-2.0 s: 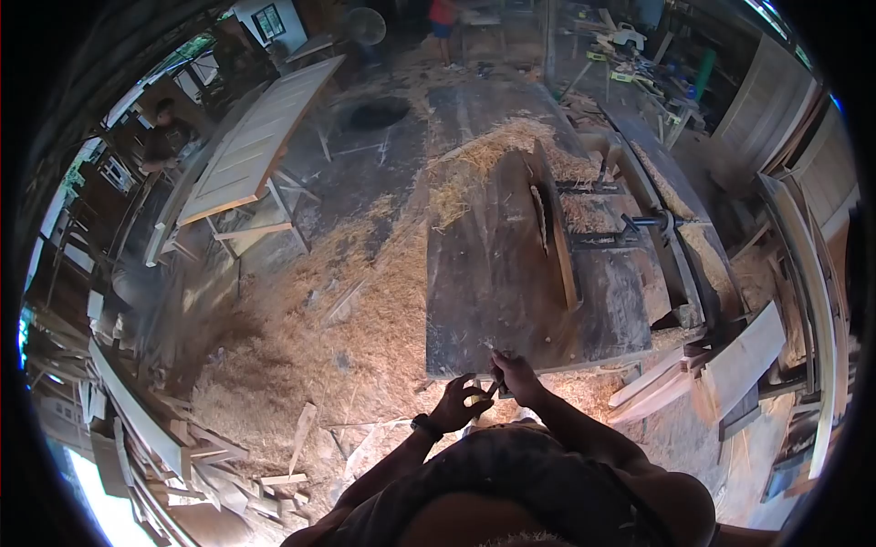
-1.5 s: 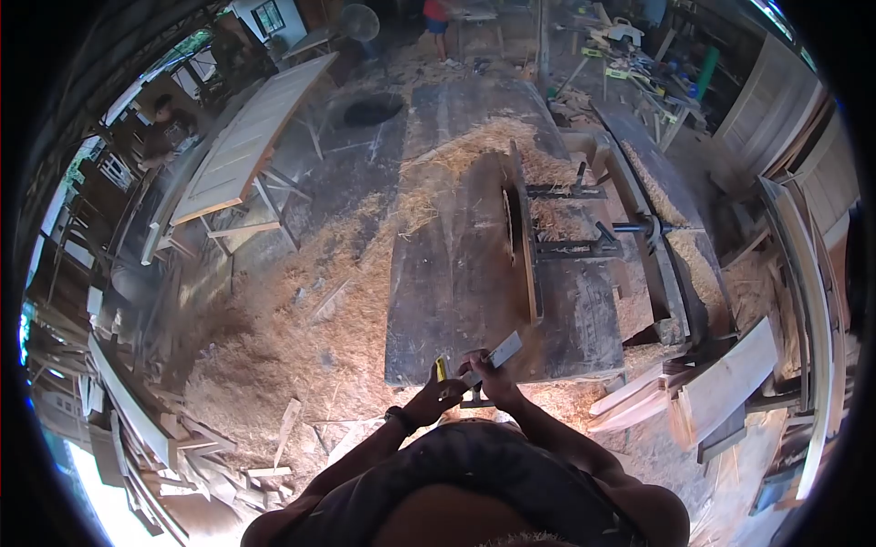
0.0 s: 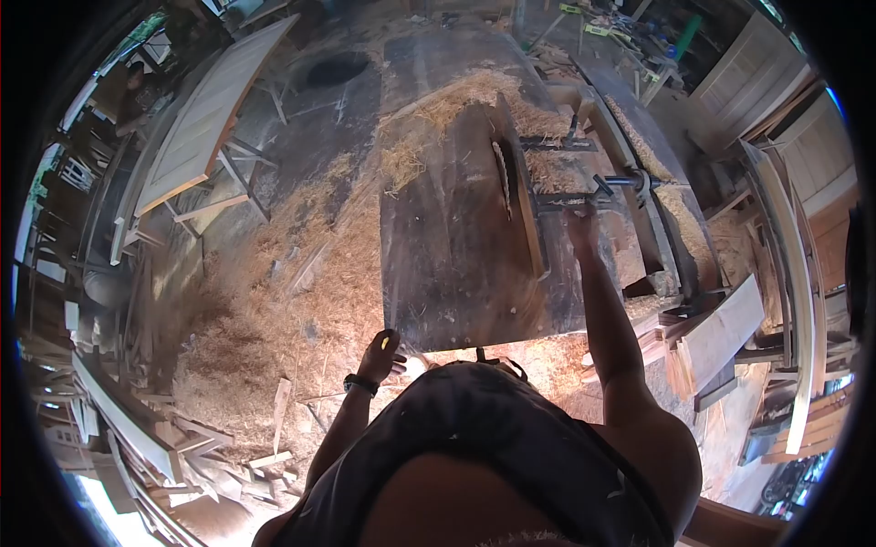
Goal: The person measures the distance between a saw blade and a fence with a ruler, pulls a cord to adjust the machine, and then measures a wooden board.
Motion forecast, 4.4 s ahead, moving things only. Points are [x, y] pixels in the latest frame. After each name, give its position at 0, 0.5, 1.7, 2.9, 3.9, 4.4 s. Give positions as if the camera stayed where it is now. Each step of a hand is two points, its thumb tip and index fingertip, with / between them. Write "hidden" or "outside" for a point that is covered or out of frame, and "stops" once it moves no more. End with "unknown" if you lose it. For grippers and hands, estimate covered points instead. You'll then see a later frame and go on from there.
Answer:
try square with yellow handle: [386, 339] [384, 339] [423, 376] [425, 367] [432, 372] [443, 238]
left hand: [396, 334]/[395, 331] [394, 365]/[392, 366] [432, 395]/[427, 396] [436, 393]/[430, 394] [443, 393]/[436, 393] [442, 262]/[432, 252]
right hand: [565, 208]/[577, 199] [567, 188]/[587, 168] [585, 185]/[585, 187] [600, 183]/[599, 180] [522, 235]/[538, 209] [550, 179]/[564, 162]

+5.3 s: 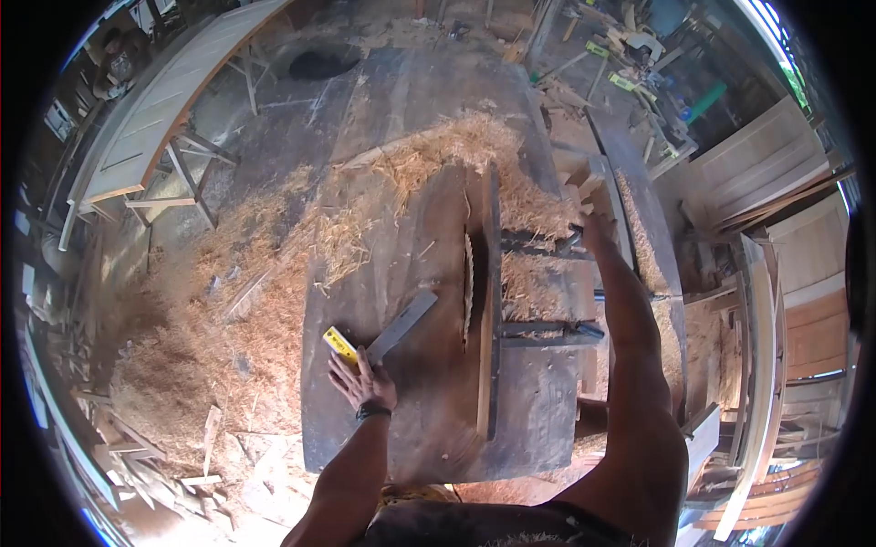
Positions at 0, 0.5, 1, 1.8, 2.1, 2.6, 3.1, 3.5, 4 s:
wooden saw fence with metal brackets: [491, 294] [491, 294] [489, 291] [500, 295] [502, 294] [503, 289] [507, 295] [508, 306] [526, 307]
right hand: [586, 228]/[585, 215] [491, 351]/[518, 322] [479, 379]/[498, 343] [501, 396]/[521, 352] [498, 389]/[518, 346] [495, 371]/[515, 346] [498, 372]/[512, 353] [504, 386]/[518, 357] [530, 391]/[541, 357]

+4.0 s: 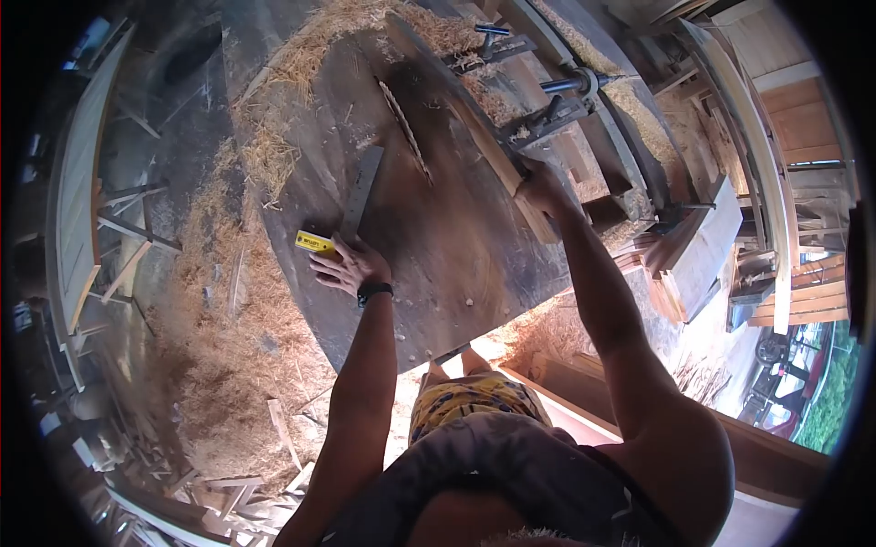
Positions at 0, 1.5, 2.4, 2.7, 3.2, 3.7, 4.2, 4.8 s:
try square with yellow handle: [355, 208] [320, 215] [437, 160] stops
wooden saw fence with metal brackets: [474, 120] [505, 128] [516, 139] [511, 138] [508, 129] [514, 130] stops
left hand: [354, 237]/[331, 234] [332, 242]/[317, 233] [416, 178]/[409, 161] [418, 178]/[413, 160] [416, 181]/[410, 164] [419, 179]/[416, 166] [422, 179]/[421, 168] [418, 178]/[415, 163]
right hand: [516, 192]/[510, 153] [525, 178]/[522, 148] [520, 173]/[523, 154] stops

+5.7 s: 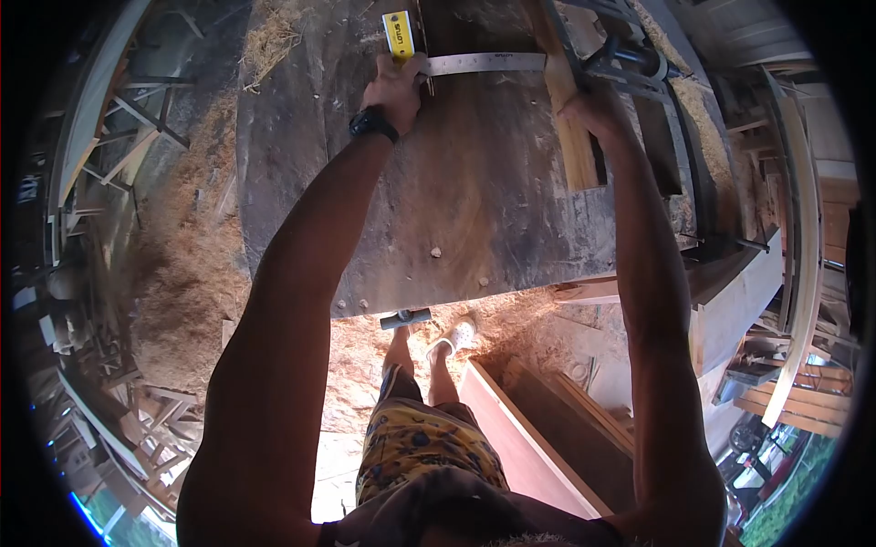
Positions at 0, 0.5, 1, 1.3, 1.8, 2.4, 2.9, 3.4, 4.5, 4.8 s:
right hand: [565, 110]/[567, 83] [565, 113]/[572, 93] [559, 107]/[564, 90] [558, 104]/[563, 81] [612, 41]/[625, 44] outside outside outside [517, 0]/outside [571, 67]/[579, 34]

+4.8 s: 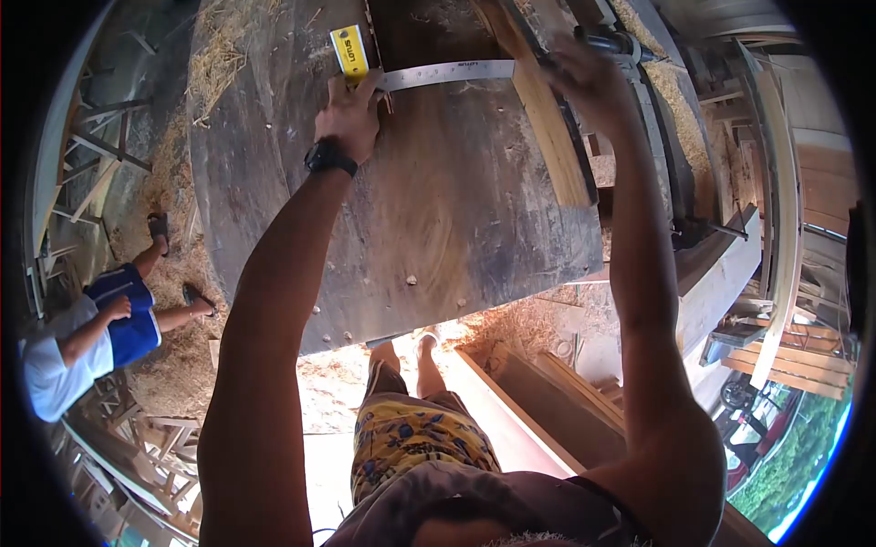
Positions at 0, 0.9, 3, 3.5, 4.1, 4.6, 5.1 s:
wooden saw fence with metal brackets: [531, 71] [528, 69] hidden hidden [540, 88] [537, 77] [536, 77]
right hand: [542, 75]/[551, 35] [544, 155]/[546, 108] unknown

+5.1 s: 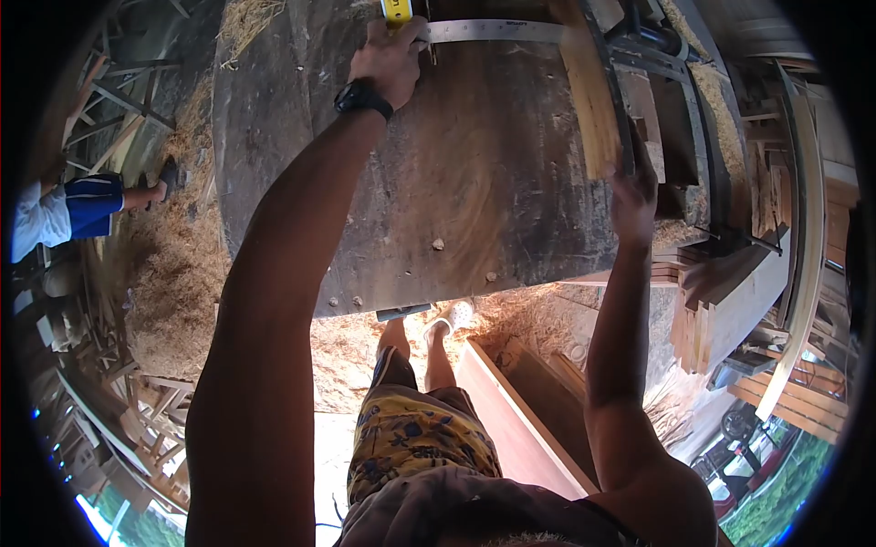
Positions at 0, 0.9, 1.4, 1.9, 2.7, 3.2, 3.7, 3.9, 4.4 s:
try square with yellow handle: [465, 30] [465, 29] [464, 30] [465, 31] [468, 29] [466, 31] [473, 29] [472, 29] outside
metal locking T-handle: [630, 21] [630, 21] [630, 21] [633, 19] [633, 29] [631, 27] [629, 28] [626, 32] [617, 34]
left hand: [417, 45]/[424, 21] [418, 44]/[425, 21] [418, 44]/[426, 21] [419, 46]/[424, 22] [417, 45]/[424, 21] [416, 44]/[425, 21] [415, 45]/[424, 23] [416, 43]/[423, 23] outside
right hand: [616, 155]/[624, 124] [595, 155]/[606, 143] [667, 140]/[675, 82] [640, 29]/[630, 3] [636, 15]/[633, 6] [613, 5]/[617, 1] [635, 31]/[618, 11] [633, 43]/[632, 8] [619, 46]/[631, 39]

